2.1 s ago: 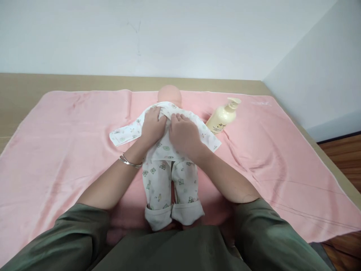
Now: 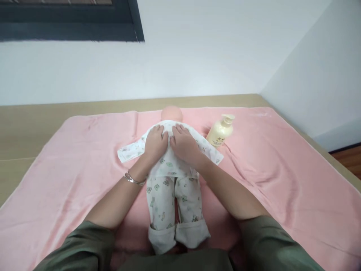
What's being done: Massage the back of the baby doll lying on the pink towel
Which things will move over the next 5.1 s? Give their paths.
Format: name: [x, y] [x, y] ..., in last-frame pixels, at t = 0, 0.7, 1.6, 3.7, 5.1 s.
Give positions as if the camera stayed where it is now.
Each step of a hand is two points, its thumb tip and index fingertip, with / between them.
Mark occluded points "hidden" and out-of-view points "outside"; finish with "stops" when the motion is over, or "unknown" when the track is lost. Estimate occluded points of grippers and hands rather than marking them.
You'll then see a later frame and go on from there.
left hand: [165, 131]/[165, 126] [167, 135]/[169, 135] [166, 132]/[167, 126] [162, 132]/[164, 121] [138, 117]/[162, 109]
right hand: [172, 136]/[173, 126] [172, 134]/[176, 124] [173, 133]/[175, 122] [189, 120]/[181, 107] [222, 110]/[220, 106]

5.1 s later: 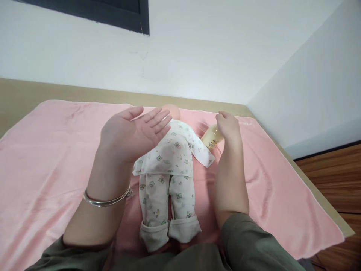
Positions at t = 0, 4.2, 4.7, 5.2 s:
right hand: [219, 115]/[217, 112] [92, 269]/[86, 187] [84, 256]/[77, 182] [180, 133]/[172, 107]

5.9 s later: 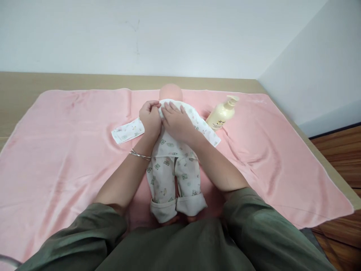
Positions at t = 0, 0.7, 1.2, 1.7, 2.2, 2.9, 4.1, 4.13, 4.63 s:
left hand: [155, 108]/[159, 103] [157, 112]/[162, 106] [157, 113]/[163, 107] [155, 110]/[163, 107] [158, 117]/[163, 109] [167, 117]/[167, 108] stops
right hand: [164, 117]/[161, 107] [168, 112]/[171, 99] [166, 121]/[162, 110] [171, 115]/[178, 104] [170, 118]/[176, 104] [175, 127]/[173, 114] [172, 116]/[175, 110] [173, 116]/[176, 109] [173, 117]/[174, 114]

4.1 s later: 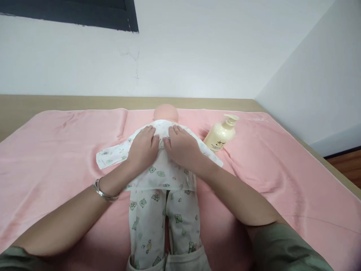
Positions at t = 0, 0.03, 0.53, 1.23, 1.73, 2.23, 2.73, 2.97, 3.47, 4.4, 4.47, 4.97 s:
right hand: [165, 137]/[169, 129] [166, 136]/[170, 129] [166, 137]/[168, 133] [165, 135]/[171, 122] [165, 136]/[169, 120] [163, 141]/[166, 127] [161, 145]/[164, 128] [165, 133]/[170, 123] [162, 145]/[164, 129] [162, 143]/[167, 126] [159, 148]/[163, 129] [160, 144]/[163, 127]

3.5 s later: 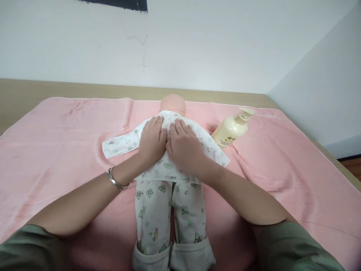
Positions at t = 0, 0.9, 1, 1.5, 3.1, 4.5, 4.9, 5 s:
left hand: [164, 127]/[165, 119] [162, 124]/[164, 117] [160, 122]/[165, 118] [162, 127]/[164, 118] [162, 124]/[167, 118] [170, 136]/[169, 123] [165, 135]/[170, 121] [165, 136]/[170, 121]
right hand: [169, 137]/[171, 121] [169, 136]/[175, 118] [166, 140]/[171, 121] [167, 136]/[170, 119] [167, 137]/[169, 122] [177, 123]/[178, 112] [172, 131]/[172, 118] [175, 126]/[175, 113]

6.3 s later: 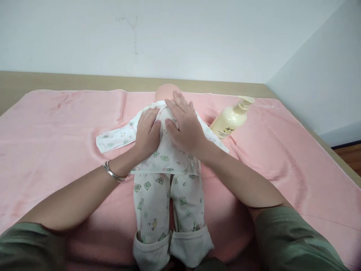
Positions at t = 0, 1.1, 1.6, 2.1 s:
right hand: [169, 120]/[163, 102] [169, 124]/[165, 110] [185, 109]/[177, 99] [233, 89]/[230, 87]

